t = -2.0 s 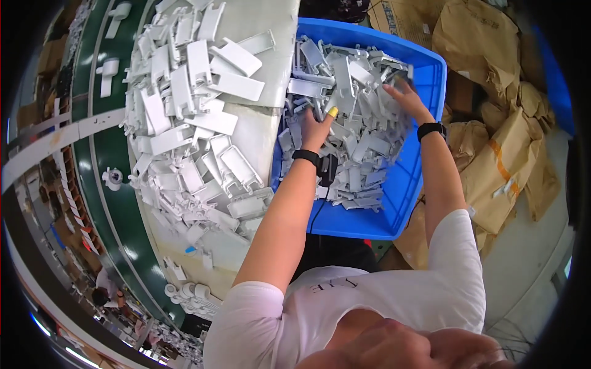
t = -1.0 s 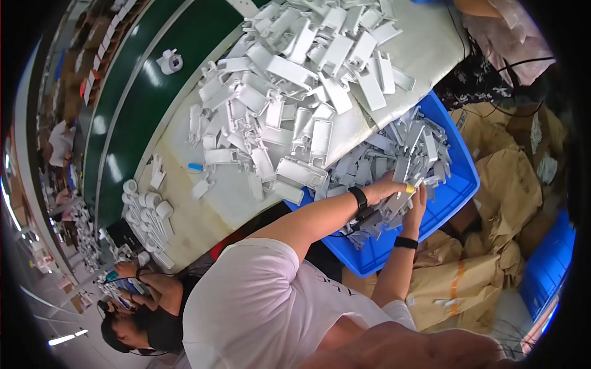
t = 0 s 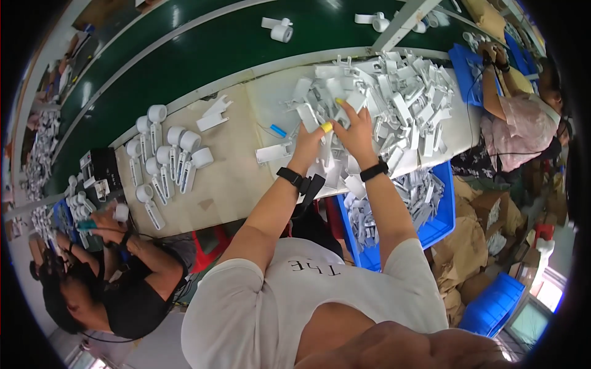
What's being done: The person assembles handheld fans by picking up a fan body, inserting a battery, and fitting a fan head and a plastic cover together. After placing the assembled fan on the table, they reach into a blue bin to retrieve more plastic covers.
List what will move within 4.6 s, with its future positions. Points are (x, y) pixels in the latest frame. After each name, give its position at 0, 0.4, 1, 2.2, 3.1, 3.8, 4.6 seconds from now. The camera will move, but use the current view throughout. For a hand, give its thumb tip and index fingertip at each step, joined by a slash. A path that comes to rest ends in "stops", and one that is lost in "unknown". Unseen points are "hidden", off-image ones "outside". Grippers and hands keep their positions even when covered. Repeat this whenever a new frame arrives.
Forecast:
bunch of white plastic covers: hidden hidden (383, 210) (323, 162) (283, 150) (272, 164) (272, 164)
white handheld fan: (279, 30) (279, 30) (279, 30) (279, 30) (279, 30) (235, 68) (268, 114)
left hand: (327, 125)/(321, 112) (314, 120)/(290, 111) (376, 213)/(370, 202) (330, 186)/(328, 171) (281, 150)/(279, 142) (211, 143)/(199, 128) (218, 160)/(221, 138)
right hand: (334, 124)/(345, 102) (393, 123)/(404, 110) (379, 220)/(386, 216) (336, 189)/(340, 174) (271, 143)/(273, 128) (215, 58)/(217, 43) (234, 121)/(233, 85)

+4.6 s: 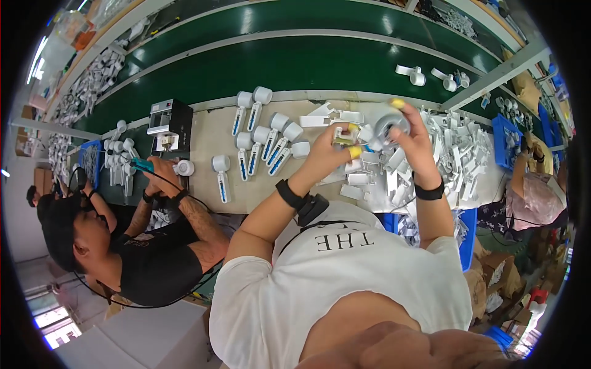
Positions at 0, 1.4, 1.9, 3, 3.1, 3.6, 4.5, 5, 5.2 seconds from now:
white handheld fan: (379, 132) (374, 147) (364, 149) (355, 148) (353, 147) (317, 137) (297, 149) (309, 148) (311, 151)
white plastic cover: hidden hidden hidden hidden hidden hidden (368, 156) (344, 165) (343, 170)
left hand: (360, 151)/(359, 136) (366, 170)/(361, 157) (356, 172)/(358, 166) (351, 166)/(351, 163) (349, 163)/(350, 162) (318, 148)/(322, 144) (302, 155)/(306, 147) (310, 152)/(315, 143) (314, 153)/(318, 143)
right hand: (394, 127)/(394, 103) (388, 147)/(376, 124) (369, 145)/(357, 131) (357, 140)/(346, 129) (354, 138)/(343, 127) (359, 157)/(357, 152) (359, 140)/(349, 140) (334, 175)/(333, 146) (334, 179)/(332, 151)

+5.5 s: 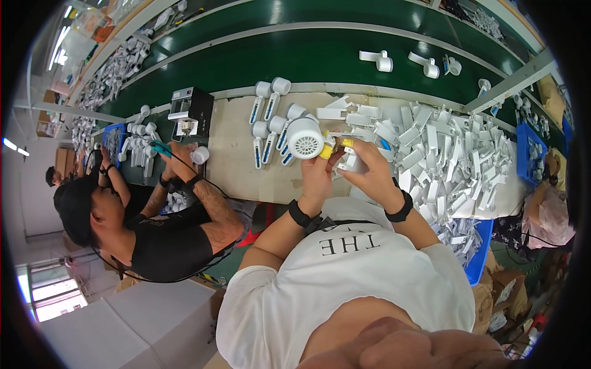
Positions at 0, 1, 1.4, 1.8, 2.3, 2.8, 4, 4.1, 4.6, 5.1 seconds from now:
white handheld fan: (318, 144) (323, 133) (317, 126) (304, 112) (225, 150) stops
white handheld fan: (378, 61) (378, 61) (378, 61) (378, 61) (349, 54) (357, 88) (386, 139) (388, 146) (376, 141) (342, 126)
white plastic cover: (350, 161) (347, 137) (342, 138) (324, 137) (271, 147) (230, 157) stops
left hand: (327, 146)/(330, 132) (333, 137)/(335, 128) (322, 127)/(323, 115) (308, 118)/(309, 112) (232, 155)/(224, 157) (315, 92)/(335, 97) (370, 153)/(370, 145) (369, 155)/(364, 142) (364, 164)/(364, 157) (340, 138)/(348, 135)
right hand: (344, 172)/(346, 141) (343, 149)/(340, 121) (350, 147)/(348, 144) (330, 147)/(341, 145) (349, 70)/(367, 60) (383, 88)/(365, 79) (412, 144)/(403, 133) (406, 155)/(401, 128) (378, 146)/(366, 125) (382, 158)/(376, 150)

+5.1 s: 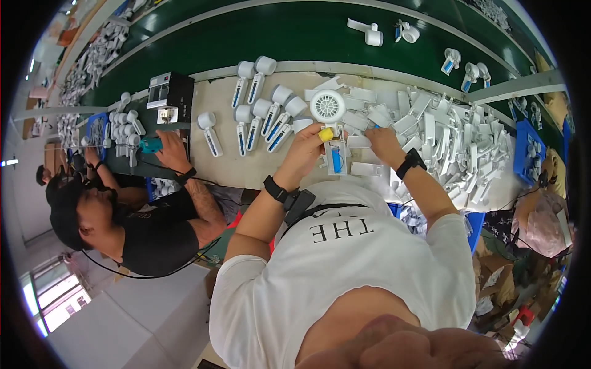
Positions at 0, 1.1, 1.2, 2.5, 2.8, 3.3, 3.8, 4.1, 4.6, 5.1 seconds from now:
white handheld fan: (331, 124) (312, 122) (313, 123) (226, 111) (224, 116) stops
white handheld fan: (368, 33) (368, 33) (368, 33) (331, 31) (323, 61) (368, 135) (375, 164) (376, 160) (368, 157) (372, 155)
white plastic cover: hidden (341, 131) (342, 133) hidden (224, 129) stops
left hand: (328, 130)/(338, 126) (314, 124)/(311, 110) (314, 124)/(312, 111) (229, 113)/(217, 106) (280, 85)/(297, 85) (345, 129)/(373, 140) (355, 158)/(370, 144) (360, 162)/(367, 152) (356, 159)/(355, 145) (353, 163)/(351, 148)
right hand: (374, 143)/(368, 134) (352, 142)/(358, 125) (352, 144)/(351, 133) (337, 46)/(347, 34) (351, 65)/(340, 45) (397, 122)/(393, 123) (412, 155)/(404, 143) (410, 152)/(401, 145) (409, 158)/(390, 142) (382, 147)/(366, 125)

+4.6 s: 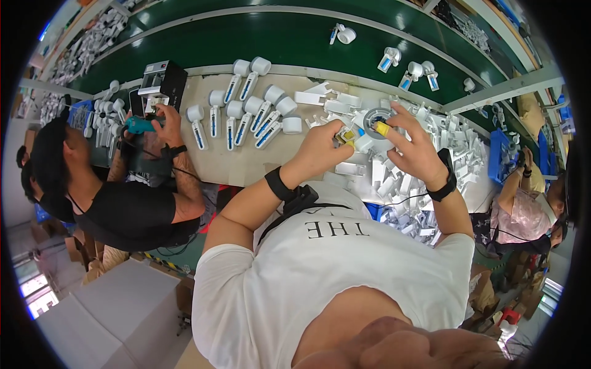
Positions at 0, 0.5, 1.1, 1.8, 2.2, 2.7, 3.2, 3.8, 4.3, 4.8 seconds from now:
white handheld fan: (368, 131) (363, 136) (321, 113) (312, 114) (313, 121) (302, 111) (292, 88) (218, 115) stops
white handheld fan: (343, 35) (343, 35) (343, 35) (343, 35) (343, 35) (343, 35) (343, 35) (294, 23) (295, 31) (347, 101)
white plastic cover: hidden hidden hidden (338, 127) (335, 127) (330, 126) (312, 108) (218, 131) (216, 123) (216, 123)
left hand: (348, 147)/(347, 135) (345, 152)/(342, 139) (316, 120)/(326, 117) (313, 121)/(318, 114) (318, 126)/(314, 113) (309, 114)/(310, 100) (296, 91)/(297, 83) (210, 120)/(200, 122) (255, 72)/(273, 71) (320, 118)/(333, 113)
right hand: (397, 145)/(383, 127) (374, 133)/(360, 114) (342, 153)/(339, 139) (342, 142)/(351, 119) (340, 144)/(349, 116) (341, 136)/(337, 134) (315, 126)/(320, 126) (297, 38)/(310, 25) (320, 60)/(308, 40) (363, 121)/(367, 94)

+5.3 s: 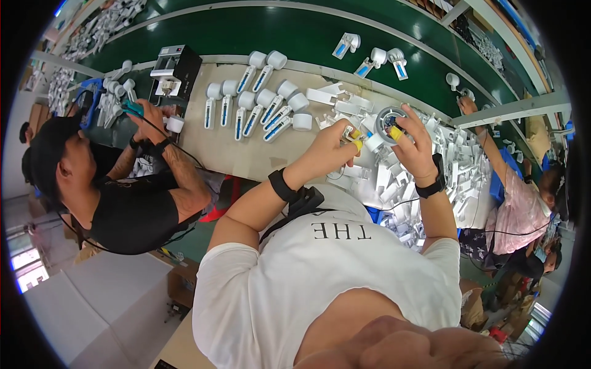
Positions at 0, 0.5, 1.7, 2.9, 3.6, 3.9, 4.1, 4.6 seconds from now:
white handheld fan: (380, 131) (378, 154) (320, 125) (316, 121) (311, 93) (297, 95) (224, 49) (212, 75)
white handheld fan: (372, 62) (372, 62) (372, 62) (372, 62) (372, 62) (372, 62) (372, 62) (327, 60)
white plastic cover: hidden hidden (347, 165) (337, 137) (337, 112) (304, 114) (270, 102) (206, 84)
left hand: (355, 147)/(355, 139) (354, 165)/(353, 150) (318, 131)/(326, 125) (314, 124)/(322, 119) (317, 97)/(322, 89) (291, 97)/(289, 94) (228, 64)/(222, 60) (266, 49)/(260, 42)
right hand: (395, 136)/(393, 132) (390, 161)/(383, 129) (348, 167)/(347, 157) (336, 151)/(341, 125) (342, 122)/(345, 127) (318, 125)/(319, 128) (331, 81)/(328, 75) (323, 70)/(316, 65)

